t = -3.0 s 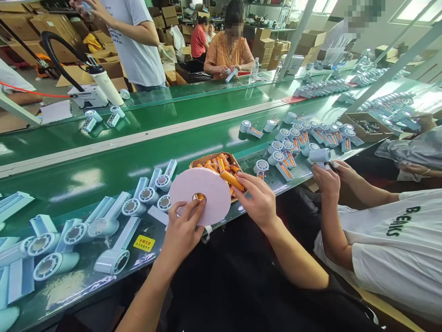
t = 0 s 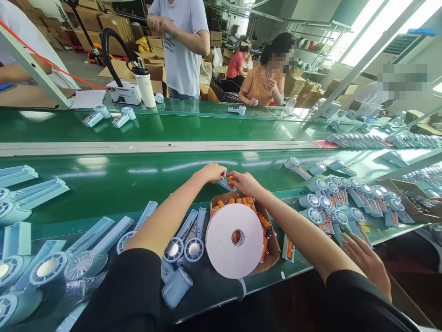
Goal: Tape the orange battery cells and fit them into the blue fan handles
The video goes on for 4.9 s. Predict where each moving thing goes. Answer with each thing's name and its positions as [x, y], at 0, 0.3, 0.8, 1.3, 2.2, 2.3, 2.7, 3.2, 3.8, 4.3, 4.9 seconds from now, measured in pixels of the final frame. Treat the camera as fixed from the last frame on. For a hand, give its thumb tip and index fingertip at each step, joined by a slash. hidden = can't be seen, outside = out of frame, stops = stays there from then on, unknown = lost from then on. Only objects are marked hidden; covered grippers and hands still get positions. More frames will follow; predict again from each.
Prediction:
white tape roll: [235, 240] [235, 240] [235, 240] [230, 233] [194, 251] [194, 252] [204, 254] [219, 250] [239, 244] stops
orange battery cell: [231, 181] [227, 183] [247, 193] [280, 222] stops
orange battery cell: hidden hidden hidden hidden [278, 247] [281, 261] [265, 272] [301, 284] [357, 277] [356, 276] [253, 179]
blue fan housing: [222, 181] [220, 181] [239, 185] [272, 216] stops
blue fan housing: [160, 230] [160, 230] [160, 230] [160, 230] [160, 230] [160, 230] [160, 230] [160, 230] [160, 230] [163, 220] [224, 178]
left hand: [220, 178]/[221, 179] [224, 176]/[225, 175] [234, 182]/[236, 175] [210, 260]/[232, 240] [185, 277]/[195, 257] [184, 277]/[198, 258] [180, 280]/[209, 261] [213, 287]/[224, 258] [202, 240]/[202, 225] [192, 231]/[174, 246] [220, 181]/[221, 181]
right hand: [228, 183]/[223, 178] [225, 187]/[223, 184] [271, 207]/[261, 208] [238, 305]/[234, 312] [264, 237]/[257, 214] [260, 258]/[253, 221] [242, 271]/[239, 231] [281, 265]/[280, 237] [340, 262]/[350, 248] [343, 269]/[354, 257] [248, 180]/[250, 171]

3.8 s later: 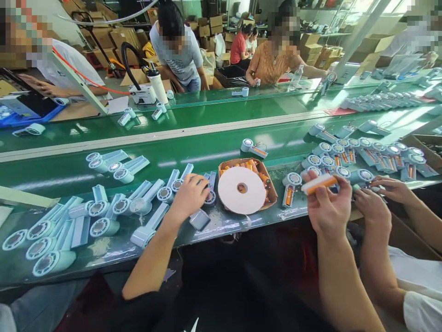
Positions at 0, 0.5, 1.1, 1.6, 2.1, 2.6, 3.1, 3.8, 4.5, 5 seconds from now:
orange battery cell: [320, 184] [322, 186] [248, 129] [239, 143] [238, 148] [237, 144] hidden hidden hidden [258, 138]
blue fan housing: [182, 180] [184, 176] [230, 150] [231, 151] [232, 150] [227, 145] [229, 146] [230, 152] [240, 149] [252, 141]
left hand: [213, 188]/[213, 182] [206, 186]/[194, 198] [227, 154]/[229, 155] [230, 150]/[232, 151] [235, 148]/[237, 148] [224, 142]/[225, 144] [231, 151]/[235, 147] [235, 151]/[240, 149] [245, 152]/[242, 148] [228, 209]/[242, 191]
right hand: [313, 183]/[327, 176] [319, 191]/[333, 185] [246, 142]/[249, 137] [237, 151]/[235, 148] [236, 159]/[235, 155] [249, 144]/[246, 144] [288, 204]/[279, 205] [260, 233]/[252, 234] [251, 238]/[245, 239] [249, 222]/[239, 228]

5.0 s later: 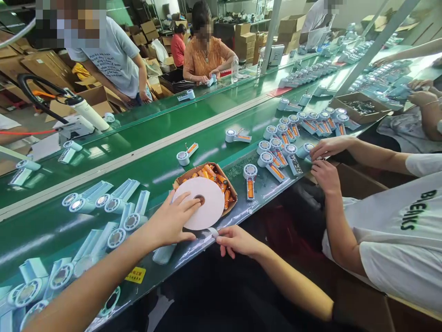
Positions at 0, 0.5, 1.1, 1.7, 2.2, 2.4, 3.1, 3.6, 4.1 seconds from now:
white tape roll: [199, 203] [151, 225] [165, 229] [166, 231] [170, 225] [170, 223] [196, 204] stops
orange battery cell: hidden hidden [210, 176] [190, 221] [199, 223] [208, 208] [259, 191] [258, 189] [198, 147]
blue fan housing: [136, 215] [136, 215] [136, 215] [136, 215] [136, 215] [136, 215] [136, 215] [169, 170] [188, 158]
left hand: [193, 228]/[203, 204] [167, 248]/[147, 229] [175, 252]/[160, 225] [167, 254]/[172, 231] [166, 252]/[179, 227] [181, 245]/[181, 223] [173, 185]/[174, 181] [169, 180]/[174, 180] [190, 162]/[191, 162]
right hand: [213, 236]/[211, 242] [209, 234]/[210, 232] [212, 179]/[212, 171] [197, 230]/[211, 224] [205, 231]/[208, 212] [206, 214]/[213, 199] [253, 197]/[264, 178] [255, 195]/[268, 179] [199, 155]/[204, 146]

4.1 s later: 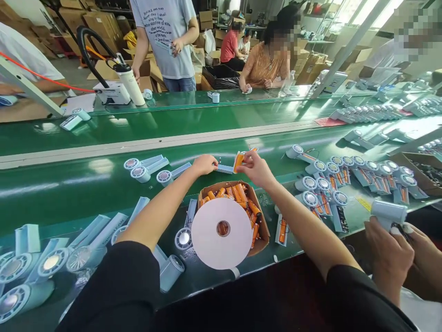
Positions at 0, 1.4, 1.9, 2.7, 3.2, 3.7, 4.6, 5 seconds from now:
white tape roll: [222, 232] [222, 232] [207, 232] [187, 238] [190, 239] [188, 238] [214, 231] [214, 231]
orange battery cell: [239, 162] [236, 170] [273, 169] stops
orange battery cell: hidden hidden hidden [261, 262] hidden hidden [335, 236] [232, 169]
blue fan housing: [220, 168] [231, 170] [267, 167] stops
blue fan housing: [171, 173] [171, 173] [171, 173] [171, 173] [171, 173] [171, 173] [218, 169] [218, 173]
left hand: [216, 169]/[216, 170] [232, 176]/[235, 168] [201, 257]/[207, 230] [189, 266]/[184, 242] [174, 268]/[192, 243] [180, 260]/[194, 242] [219, 176]/[215, 171] [214, 171]/[215, 172]
right hand: [235, 169]/[243, 162] [261, 192]/[254, 189] [232, 304]/[224, 294] [250, 204]/[237, 204] [233, 253]/[231, 234] [228, 248]/[228, 227] [301, 213]/[318, 209] [229, 173]/[227, 163]

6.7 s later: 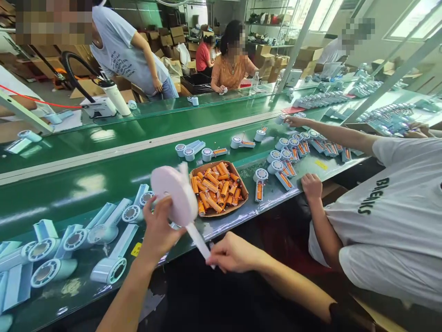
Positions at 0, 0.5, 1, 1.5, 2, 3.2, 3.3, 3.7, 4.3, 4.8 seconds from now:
white tape roll: [174, 195] [171, 209] [188, 212] [200, 213] [208, 185] [204, 189] stops
orange battery cell: hidden [223, 182] [217, 205] [232, 188] [294, 152] [185, 153] [186, 154] [191, 156] [197, 158] [208, 152]
blue fan housing: [193, 151] [193, 151] [193, 151] [193, 151] [193, 151] [187, 163] [187, 163] [188, 163] [193, 158] [202, 155]
left hand: [185, 222]/[176, 201] [176, 231]/[173, 212] [178, 232]/[192, 214] [207, 229]/[202, 211] [211, 209]/[212, 186] [191, 165]/[192, 164] [193, 163]/[192, 162] [197, 162]/[195, 159] [198, 158]/[194, 155] [200, 177]/[203, 164]
right hand: [206, 262]/[214, 268] [221, 193]/[221, 189] [211, 202]/[213, 190] [232, 190]/[241, 180] [291, 160]/[300, 156] [196, 159]/[193, 156] [196, 161]/[194, 158] [197, 170]/[196, 166] [202, 163]/[203, 160] [233, 178]/[231, 177]

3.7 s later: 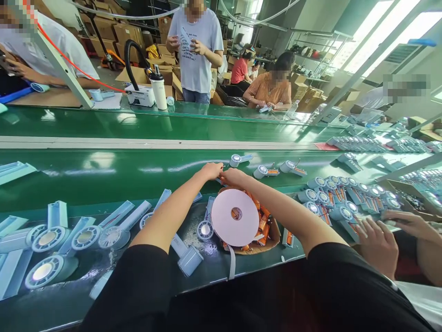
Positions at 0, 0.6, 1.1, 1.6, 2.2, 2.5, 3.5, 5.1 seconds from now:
white tape roll: [235, 216] [235, 216] [235, 216] [227, 211] [206, 224] [208, 233] [214, 229] [226, 227]
orange battery cell: [230, 174] [233, 177] [276, 190] stops
orange battery cell: hidden hidden hidden hidden [251, 226] [279, 233] [270, 231] [311, 229]
blue fan housing: [219, 177] [228, 175] [266, 190] stops
left hand: [223, 176]/[221, 171] [225, 172]/[221, 168] [232, 199]/[236, 184] [214, 241]/[228, 217] [201, 250]/[211, 230] [201, 262]/[212, 237] [211, 261]/[227, 245] [231, 162]/[228, 166]
right hand: [222, 184]/[221, 180] [229, 178]/[230, 176] [274, 215]/[267, 211] [240, 291]/[232, 280] [243, 228]/[242, 214] [282, 243]/[285, 234] [272, 246]/[273, 219] [306, 228]/[304, 218]

